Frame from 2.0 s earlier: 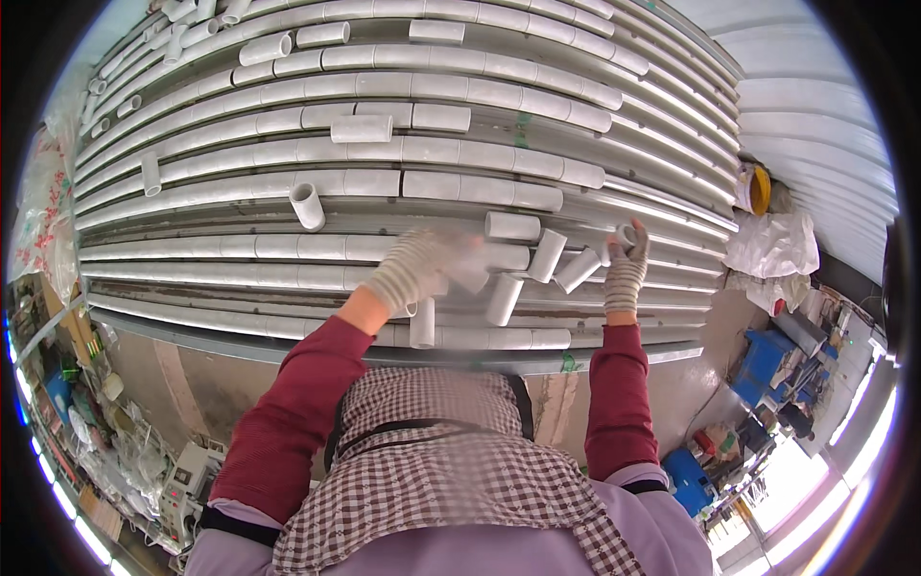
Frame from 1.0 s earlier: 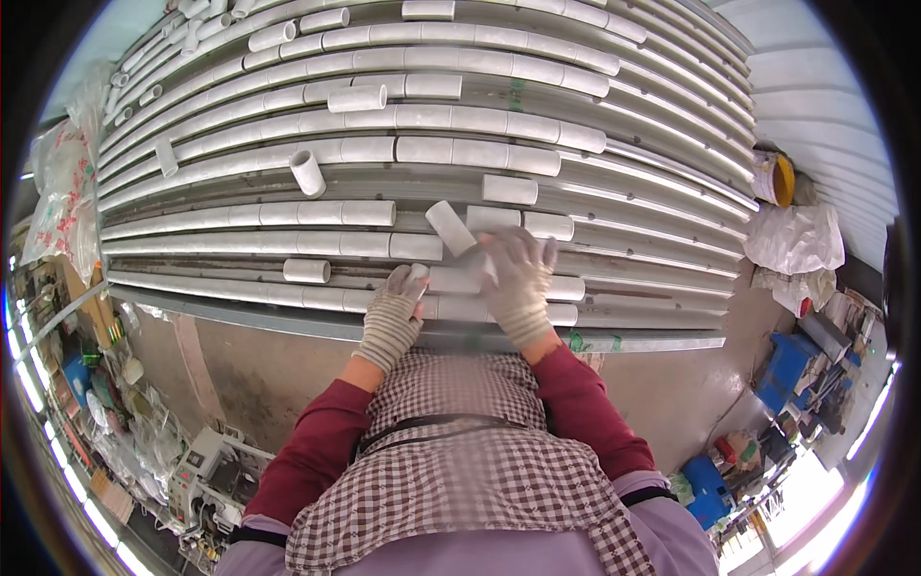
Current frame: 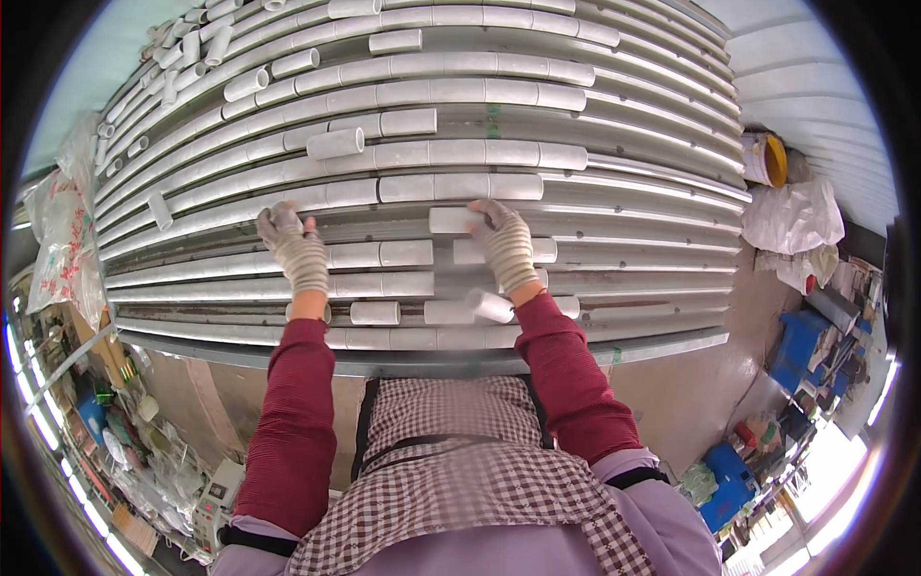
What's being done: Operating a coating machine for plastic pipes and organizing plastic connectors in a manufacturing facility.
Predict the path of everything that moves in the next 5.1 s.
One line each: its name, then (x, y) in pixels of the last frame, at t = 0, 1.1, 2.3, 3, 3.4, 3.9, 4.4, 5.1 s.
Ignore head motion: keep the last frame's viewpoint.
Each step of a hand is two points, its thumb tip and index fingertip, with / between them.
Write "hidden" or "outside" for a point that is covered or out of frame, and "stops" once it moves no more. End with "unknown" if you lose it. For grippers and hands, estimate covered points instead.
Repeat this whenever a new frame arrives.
white pipe connector: (160, 210) (160, 210) (160, 210) (157, 215) (216, 86) (235, 76) (478, 93) (553, 181)
white pipe connector: (335, 143) (335, 143) (335, 143) (442, 121) hidden hidden hidden hidden
white pipe connector: (285, 220) (459, 279) hidden hidden hidden hidden hidden hidden
white pipe connector: (246, 84) (246, 84) (246, 84) (246, 84) (246, 84) (276, 85) (508, 127) hidden
white pipe connector: (295, 62) (295, 62) (295, 62) (295, 62) (295, 62) (345, 59) (561, 114) (585, 186)
white pipe connector: (563, 307) (592, 309) hidden hidden hidden hidden hidden hidden
left hand: (311, 218)/(288, 195) (444, 291)/(468, 254) (429, 321)/(426, 295) (172, 220)/(148, 217) (233, 99)/(233, 87) (259, 76)/(276, 83) (483, 121)/(483, 106) (552, 214)/(545, 193)
right hand: (477, 223)/(487, 205) (560, 314)/(580, 278) (546, 295)/(583, 266) (468, 132)/(475, 103) (438, 75)/(454, 50) (385, 54)/(404, 46) (587, 123)/(590, 116) (586, 191)/(584, 182)

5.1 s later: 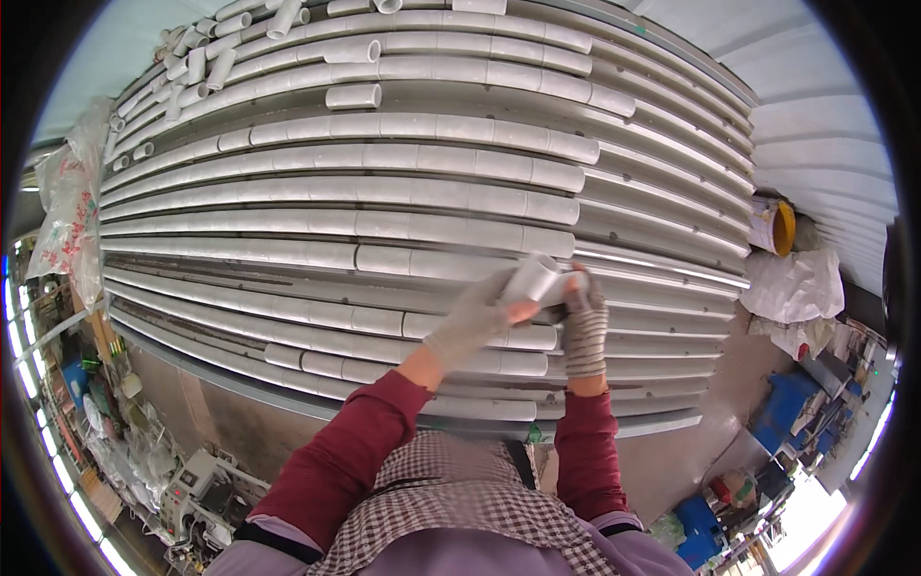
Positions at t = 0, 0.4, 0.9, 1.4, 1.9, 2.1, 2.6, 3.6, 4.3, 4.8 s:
white pipe connector: (566, 285) (625, 288) (612, 197) (600, 185) (617, 268) (462, 328) (300, 347) hidden hidden hidden
left hand: (526, 309)/(526, 279) (524, 286)/(526, 261) (389, 337)/(376, 304) (369, 347)/(350, 318) (382, 339)/(362, 309) (382, 337)/(364, 306) (320, 454)/(309, 442) (262, 467)/(262, 462) (147, 416)/(152, 413) (106, 332)/(115, 330)
right hand: (571, 279)/(573, 265) (648, 286)/(640, 277) (633, 182)/(631, 180) (629, 193)/(625, 196) (625, 240)/(618, 250) (498, 303)/(498, 309) (330, 319)/(335, 321) (167, 375)/(171, 372) (133, 369)/(137, 368) (119, 319)/(119, 318)

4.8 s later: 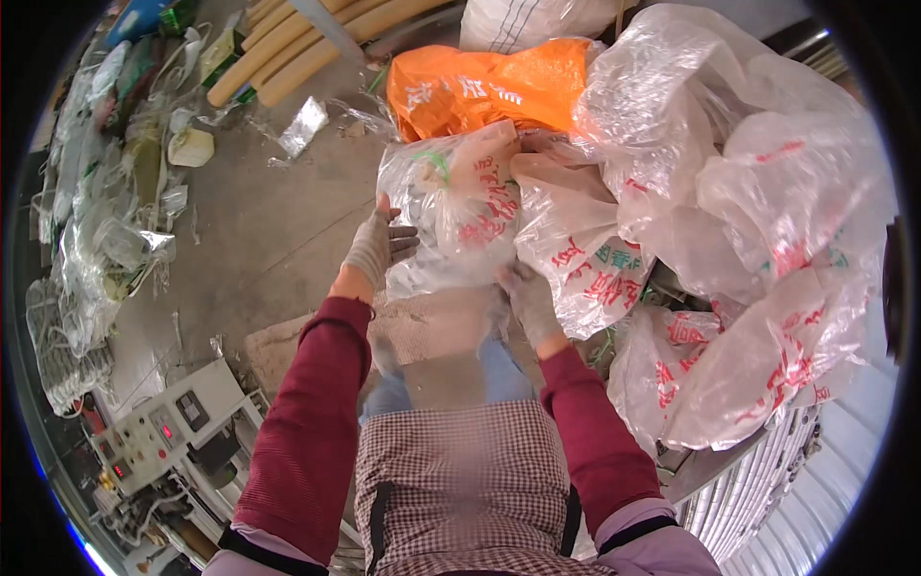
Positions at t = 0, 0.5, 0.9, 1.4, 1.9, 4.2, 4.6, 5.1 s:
green plastic tie string: (436, 166) (428, 186) (433, 187) (447, 194) (443, 212) (455, 223) (463, 232) (464, 235)
left hand: (376, 196)/(394, 218) (425, 194)/(434, 208) (432, 216)/(437, 219) (445, 232)/(446, 233) (432, 237)/(433, 237) (437, 251)/(434, 251) (441, 257)/(439, 254) (441, 247)/(436, 257)
right hand: (491, 286)/(488, 279) (440, 197)/(447, 192) (470, 194)/(454, 203) (473, 203)/(461, 216) (452, 231)/(452, 235) (449, 236)/(453, 235) (463, 259)/(460, 260) (445, 280)/(445, 277)

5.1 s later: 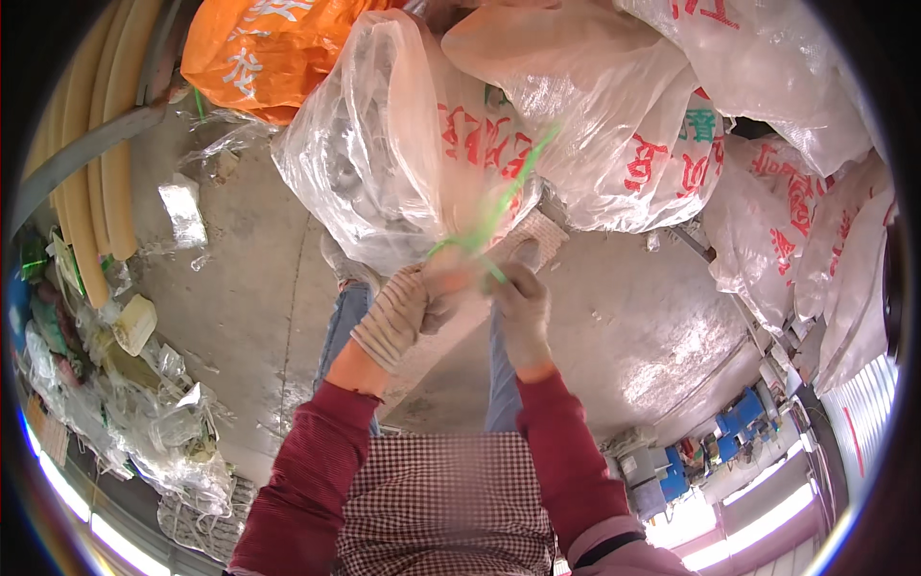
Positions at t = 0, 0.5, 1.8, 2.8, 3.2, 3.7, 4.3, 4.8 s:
translucent sack of pipe connectors: (403, 151) (379, 142) (431, 176) (391, 223) (389, 220) (413, 225) (432, 213) (425, 221)
green plastic tie string: (482, 233) (406, 136) hidden hidden hidden hidden hidden hidden
left hand: (459, 271)/(460, 281) (456, 257)/(458, 271) (413, 276)/(413, 269) (289, 329)/(277, 306) (270, 334)/(262, 320) (303, 356)/(298, 350) (365, 315)/(365, 314) (353, 341)/(346, 333)
right hand: (489, 284)/(484, 278) (561, 218)/(544, 163) (540, 96)/(539, 77) (509, 304)/(502, 295) (512, 284)/(499, 277) (534, 266)/(519, 261) (548, 244)/(555, 228) (554, 237)/(544, 224)

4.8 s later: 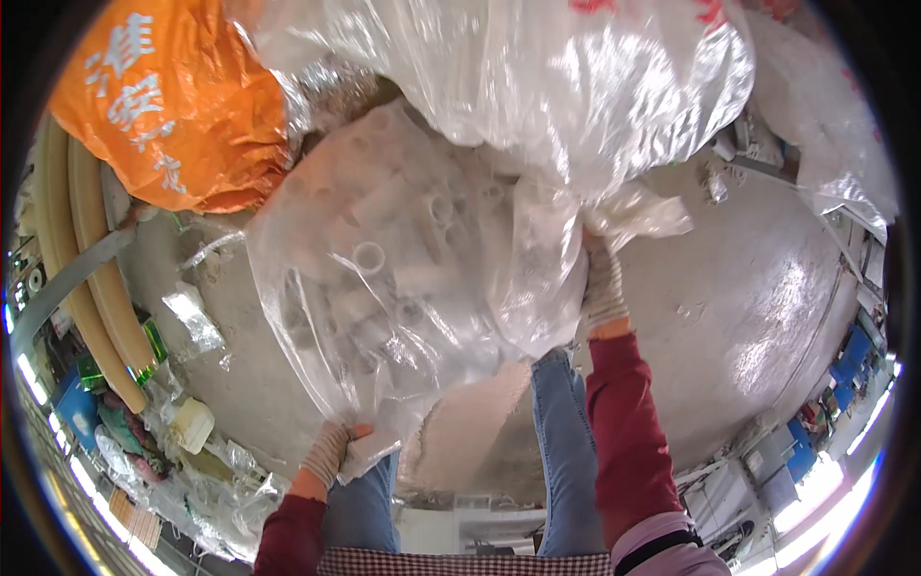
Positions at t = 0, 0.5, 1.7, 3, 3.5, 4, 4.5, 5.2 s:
translucent sack of pipe connectors: (410, 266) (430, 376) outside (825, 480) hidden hidden hidden hidden
left hand: (371, 428)/(366, 418) (281, 512)/(292, 499) unknown
right hand: (587, 229)/(573, 219) (612, 411)/(604, 383) outside (751, 574)/(750, 556) unknown

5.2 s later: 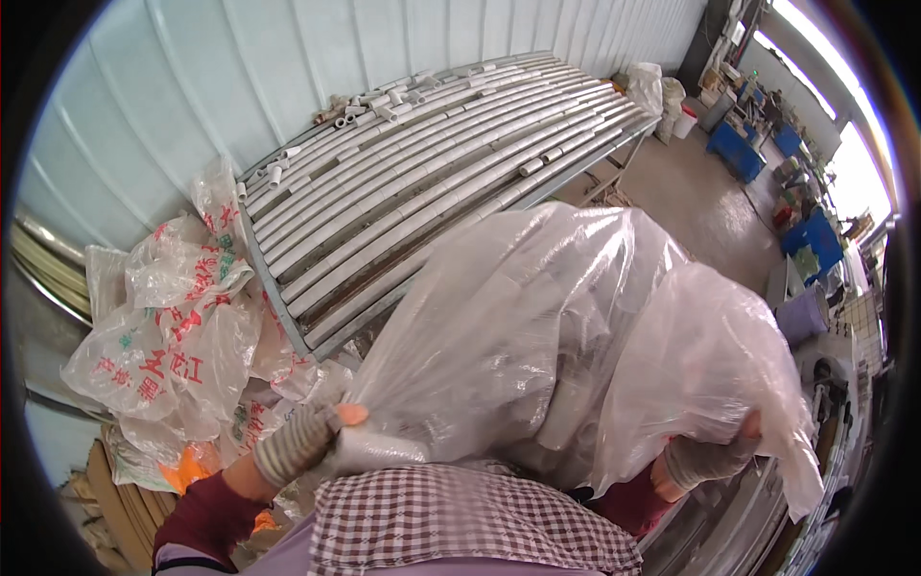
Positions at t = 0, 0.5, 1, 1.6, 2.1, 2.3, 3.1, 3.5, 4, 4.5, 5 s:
translucent sack of pipe connectors: (554, 346) (449, 265) (419, 199) (428, 177) (423, 218) (424, 222) (375, 172) (385, 161) (400, 144) (403, 138) (403, 132)
left hand: (352, 416)/(365, 412) (328, 414)/(359, 410) (307, 224)/(303, 221) (303, 187)/(286, 195) (386, 281)/(379, 282) (377, 281)/(369, 285) (304, 173)/(306, 164) (312, 132)/(313, 136) (365, 166)/(335, 161) (318, 118)/(306, 111) (300, 112)/(286, 114)
right hand: (758, 419)/(764, 384) (521, 200)/(539, 156) (470, 69)/(467, 70) (528, 158)/(534, 136) (506, 214)/(510, 177) (508, 204)/(514, 179) (358, 103)/(362, 103) (422, 137)/(416, 112) (411, 127)/(412, 109) (364, 90)/(367, 87) (414, 92)/(418, 82)

